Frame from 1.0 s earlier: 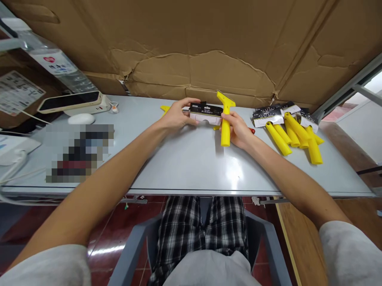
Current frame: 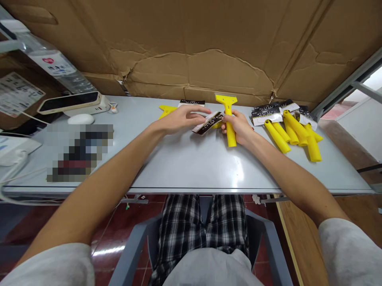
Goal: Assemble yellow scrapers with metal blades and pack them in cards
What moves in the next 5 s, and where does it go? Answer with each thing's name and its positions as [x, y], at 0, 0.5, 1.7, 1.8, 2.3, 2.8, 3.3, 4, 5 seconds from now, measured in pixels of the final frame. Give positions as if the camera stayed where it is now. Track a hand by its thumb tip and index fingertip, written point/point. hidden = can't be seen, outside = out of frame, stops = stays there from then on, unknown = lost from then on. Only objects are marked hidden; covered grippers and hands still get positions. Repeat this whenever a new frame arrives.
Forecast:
yellow scraper: [230, 122] [228, 125] [228, 124] [229, 123] [234, 116] [231, 108] [233, 106] [233, 111] [235, 106]
black and white packaging card: [208, 123] [205, 130] [205, 122] [206, 122] [208, 128] [211, 124] [214, 119] [212, 111] [218, 119]
left hand: [206, 126]/[213, 115] [208, 137]/[215, 111] [202, 111]/[196, 111] [200, 110]/[195, 112] [194, 125]/[209, 113] [208, 120]/[213, 111] [210, 111]/[209, 106] [219, 127]/[215, 125] [216, 121]/[206, 115]
right hand: [221, 120]/[225, 114] [213, 121]/[219, 117] [211, 120]/[218, 115] [214, 120]/[221, 114] [220, 111]/[228, 109] [238, 91]/[234, 99] [238, 92]/[238, 103] [233, 95]/[230, 110] [220, 108]/[229, 107]

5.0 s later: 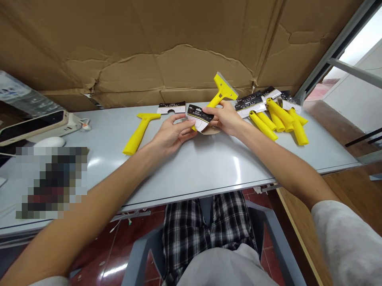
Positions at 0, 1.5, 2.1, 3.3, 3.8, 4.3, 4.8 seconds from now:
yellow scraper: [215, 102] [199, 109] [199, 136] [188, 147] [194, 153] [192, 152] [191, 151]
black and white packaging card: [200, 118] [197, 103] [199, 105] [182, 120] [187, 131] stops
left hand: [197, 121]/[186, 116] [199, 118]/[194, 115] [207, 129]/[205, 131] [184, 119]/[180, 118] [180, 133]/[177, 127] [173, 127]/[172, 122] [181, 160]/[178, 147]
right hand: [198, 106]/[209, 104] [199, 108]/[203, 105] [201, 109]/[205, 107] [191, 118]/[200, 116] [200, 130]/[201, 120] [200, 128]/[201, 128] [200, 158]/[201, 140]

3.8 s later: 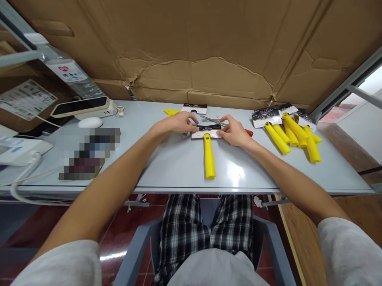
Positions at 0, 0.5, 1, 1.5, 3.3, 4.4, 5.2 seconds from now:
yellow scraper: [208, 153] [207, 151] [206, 150] [207, 155] [291, 136] [290, 131] [290, 131]
black and white packaging card: [207, 131] [205, 130] [205, 130] [199, 132] [281, 113] [284, 113] [284, 113]
yellow scraper: [170, 114] [170, 114] [170, 114] [170, 114] [170, 114] [167, 130] [193, 129]
red-handled screwdriver: [248, 133] [248, 133] [248, 133] [248, 133] [248, 133] [234, 125] [244, 118]
left hand: [199, 131]/[198, 126] [195, 125]/[194, 121] [197, 156]/[195, 144] [196, 156]/[194, 144] [195, 156]/[192, 145] [178, 120]/[174, 109] [199, 109]/[200, 114]
right hand: [217, 132]/[219, 123] [218, 130]/[218, 131] [214, 157]/[216, 141] [203, 138]/[205, 134] [279, 117]/[283, 113] [229, 131]/[230, 130] [241, 125]/[242, 124]

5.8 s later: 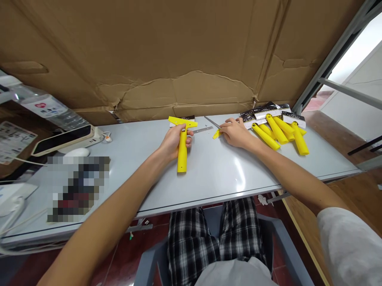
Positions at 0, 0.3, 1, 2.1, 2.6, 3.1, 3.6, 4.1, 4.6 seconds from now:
yellow scraper: [183, 145] [179, 142] [176, 140] [181, 145] [189, 155] [193, 158] [191, 155] [190, 160] [197, 161]
metal blade: [203, 130] [203, 130] [196, 138] [213, 125] [213, 130] [206, 130] [207, 125] [214, 122] [208, 130]
left hand: [186, 126]/[187, 127] [181, 122]/[181, 124] [177, 120]/[178, 121] [189, 128]/[186, 127] [205, 139]/[200, 142] [209, 142]/[203, 146] [202, 136]/[200, 140] [208, 141]/[205, 145] [209, 142]/[208, 146]
right hand: [226, 132]/[222, 136] [220, 129]/[215, 132] [206, 139]/[205, 141] [221, 126]/[216, 127] [216, 129]/[211, 129] [213, 130]/[207, 131] [211, 132]/[209, 130] [211, 131]/[212, 118] [207, 133]/[207, 129]

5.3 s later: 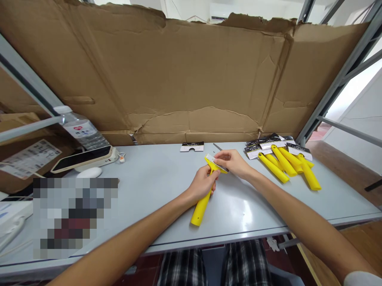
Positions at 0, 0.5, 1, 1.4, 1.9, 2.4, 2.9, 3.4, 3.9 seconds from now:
yellow scraper: [205, 195] [203, 195] [198, 186] [199, 186] [200, 185] [201, 183] [201, 182] [209, 182] [212, 181]
metal blade: [214, 161] [210, 160] [207, 160] [208, 158] [207, 158] [208, 156] [209, 157] [211, 157] [212, 156]
left hand: [219, 171]/[216, 176] [214, 164]/[215, 176] [206, 159]/[208, 168] [205, 160]/[207, 168] [207, 157]/[209, 167] [207, 157]/[210, 166] [203, 155]/[203, 159] [203, 158]/[203, 163] [204, 157]/[203, 162]
right hand: [212, 162]/[213, 161] [209, 162]/[210, 161] [213, 154]/[214, 162] [212, 162]/[218, 167] [212, 160]/[215, 169] [214, 160]/[213, 168] [215, 159]/[214, 166] [217, 161]/[220, 164] [218, 158]/[218, 161]

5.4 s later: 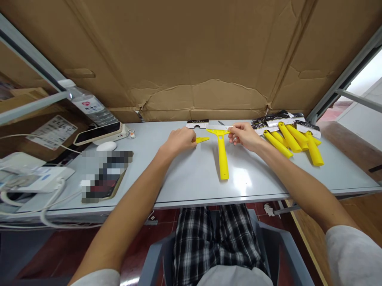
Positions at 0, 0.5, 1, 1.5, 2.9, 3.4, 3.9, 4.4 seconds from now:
yellow scraper: [222, 153] [219, 159] [220, 160] [216, 160] stops
small yellow clamp plate: [201, 140] [197, 141] [192, 141] [186, 142] hidden hidden hidden hidden
left hand: [190, 144]/[191, 146] [212, 134]/[211, 133] [211, 134]/[205, 124] [216, 135]/[215, 138] [204, 130]/[202, 135] [208, 129]/[207, 132] [208, 129]/[202, 124] [208, 129]/[200, 125]
right hand: [225, 129]/[229, 133] [222, 133]/[223, 137] [222, 135]/[220, 137] stops

